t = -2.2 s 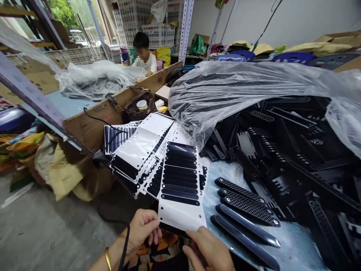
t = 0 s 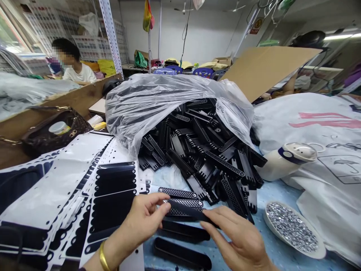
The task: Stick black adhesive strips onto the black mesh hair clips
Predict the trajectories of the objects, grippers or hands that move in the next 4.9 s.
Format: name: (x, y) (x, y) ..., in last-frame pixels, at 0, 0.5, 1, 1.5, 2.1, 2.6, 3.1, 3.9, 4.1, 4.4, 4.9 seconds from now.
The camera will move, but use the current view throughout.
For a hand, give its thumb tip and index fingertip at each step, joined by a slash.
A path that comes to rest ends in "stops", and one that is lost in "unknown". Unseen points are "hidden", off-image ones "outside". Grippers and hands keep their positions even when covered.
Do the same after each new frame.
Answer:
black adhesive strip: (189, 212) (184, 224) (204, 211) (183, 208) stops
left hand: (171, 204)/(169, 206) (167, 221)/(167, 232) (169, 217)/(164, 224) (166, 211)/(169, 210) (162, 212)/(168, 212) (163, 210)/(168, 207) stops
right hand: (209, 217)/(202, 213) (196, 226)/(192, 223) (212, 219)/(208, 213) (195, 208)/(191, 207) (191, 209)/(188, 210) stops

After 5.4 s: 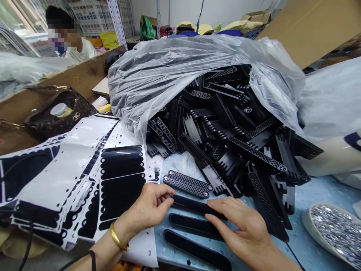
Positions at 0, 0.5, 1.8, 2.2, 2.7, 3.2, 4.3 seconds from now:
left hand: (173, 201)/(178, 199) (176, 193)/(176, 201) (178, 196)/(177, 203) (178, 197)/(177, 203) (178, 196)/(176, 203) (177, 197)/(176, 204) (180, 206)/(183, 200)
right hand: (211, 208)/(206, 207) (213, 209)/(207, 208) (213, 213)/(205, 207) (212, 214)/(204, 206) (214, 214)/(205, 204) (244, 210)/(233, 203) (222, 192)/(227, 213)

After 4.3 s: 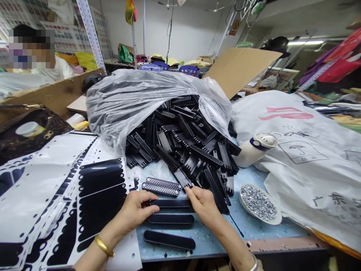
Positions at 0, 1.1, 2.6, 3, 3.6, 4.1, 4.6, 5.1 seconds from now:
white backing sheet of black adhesive strips: (103, 211) (103, 211) (103, 211) (115, 209) (109, 220) (111, 214) (107, 219) (105, 214)
black adhesive strip: (96, 232) (96, 232) (96, 232) (96, 232) (96, 232) (94, 232) (128, 231) (164, 229)
left hand: (157, 206)/(160, 201) (157, 206)/(160, 202) (78, 207)/(82, 209) (70, 266)/outside (70, 255)/(71, 269) (84, 240)/(83, 250) (90, 227)/(93, 230) (135, 232)/(133, 228)
right hand: (187, 186)/(193, 204) (186, 195)/(188, 204) (171, 248)/(171, 250) unknown

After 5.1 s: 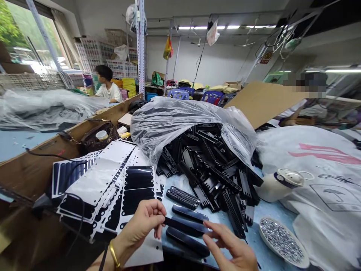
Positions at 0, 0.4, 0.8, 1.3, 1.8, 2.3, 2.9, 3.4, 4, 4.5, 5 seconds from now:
black adhesive strip: (190, 213) (190, 213) (190, 213) (190, 213) (184, 223) stops
black adhesive strip: (186, 227) (192, 219) (196, 209) (199, 206) (191, 198) (188, 210) stops
black mesh hair clip: (190, 215) (190, 215) (190, 215) (190, 215) (184, 223) stops
black mesh hair clip: (182, 199) (182, 199) (182, 199) (182, 199) (181, 201) (185, 211) stops
left hand: (167, 220)/(164, 217) (179, 210)/(176, 208) (184, 200)/(181, 198) (175, 205)/(179, 209) (166, 196)/(169, 191) (169, 206)/(174, 200) (171, 205)/(174, 201) (171, 205)/(173, 202) (171, 205)/(173, 202) (173, 199)/(172, 202) (174, 197)/(170, 203)
right hand: (203, 238)/(201, 223) (204, 225)/(196, 220) (209, 213)/(204, 214) (208, 216)/(204, 215) (199, 206)/(198, 208) (200, 216)/(199, 213) (196, 213)/(195, 212) (196, 211)/(194, 212) (196, 211)/(193, 212) (196, 212)/(194, 213) (196, 215)/(193, 213)

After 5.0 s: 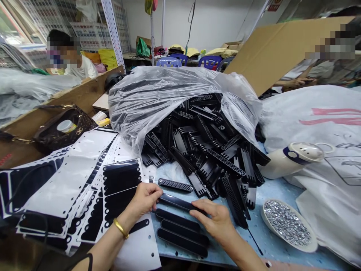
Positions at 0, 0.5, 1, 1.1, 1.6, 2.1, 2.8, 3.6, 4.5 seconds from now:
white backing sheet of black adhesive strips: (124, 207) (124, 207) (124, 207) (124, 207) (124, 207) (124, 207) (124, 207) (124, 207) (124, 220)
black adhesive strip: hidden hidden hidden hidden hidden hidden hidden (124, 217) (120, 236)
left hand: (165, 191)/(161, 198) (165, 193)/(161, 199) (165, 192)/(163, 198) (166, 192)/(163, 197) (165, 192)/(163, 197) (164, 192)/(163, 197) (163, 192)/(163, 198) (123, 199)/(126, 204) (101, 244)/(107, 249)
right hand: (191, 208)/(188, 205) (198, 206)/(193, 204) (183, 202)/(192, 210) (185, 201)/(193, 213) (198, 192)/(195, 205) (193, 197)/(197, 207) (186, 188)/(195, 206) (187, 189)/(189, 198) (125, 241)/(122, 235)

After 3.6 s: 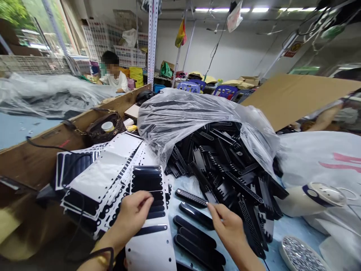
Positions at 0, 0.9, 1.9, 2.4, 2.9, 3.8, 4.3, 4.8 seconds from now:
black adhesive strip: (152, 215) (143, 233) (149, 224) (146, 226) (145, 228) (205, 209) (193, 242) (196, 216)
left hand: (153, 199)/(153, 204) (130, 235)/(129, 244) (141, 217)/(138, 228) (145, 214)/(139, 229) (146, 214)/(139, 230) (126, 209)/(122, 213) (173, 212)/(171, 240) (182, 199)/(176, 214)
right hand: (208, 203)/(207, 215) (144, 242)/(141, 235) (145, 222)/(143, 221) (137, 230)/(141, 224) (143, 216)/(144, 226) (223, 218)/(221, 216) unknown

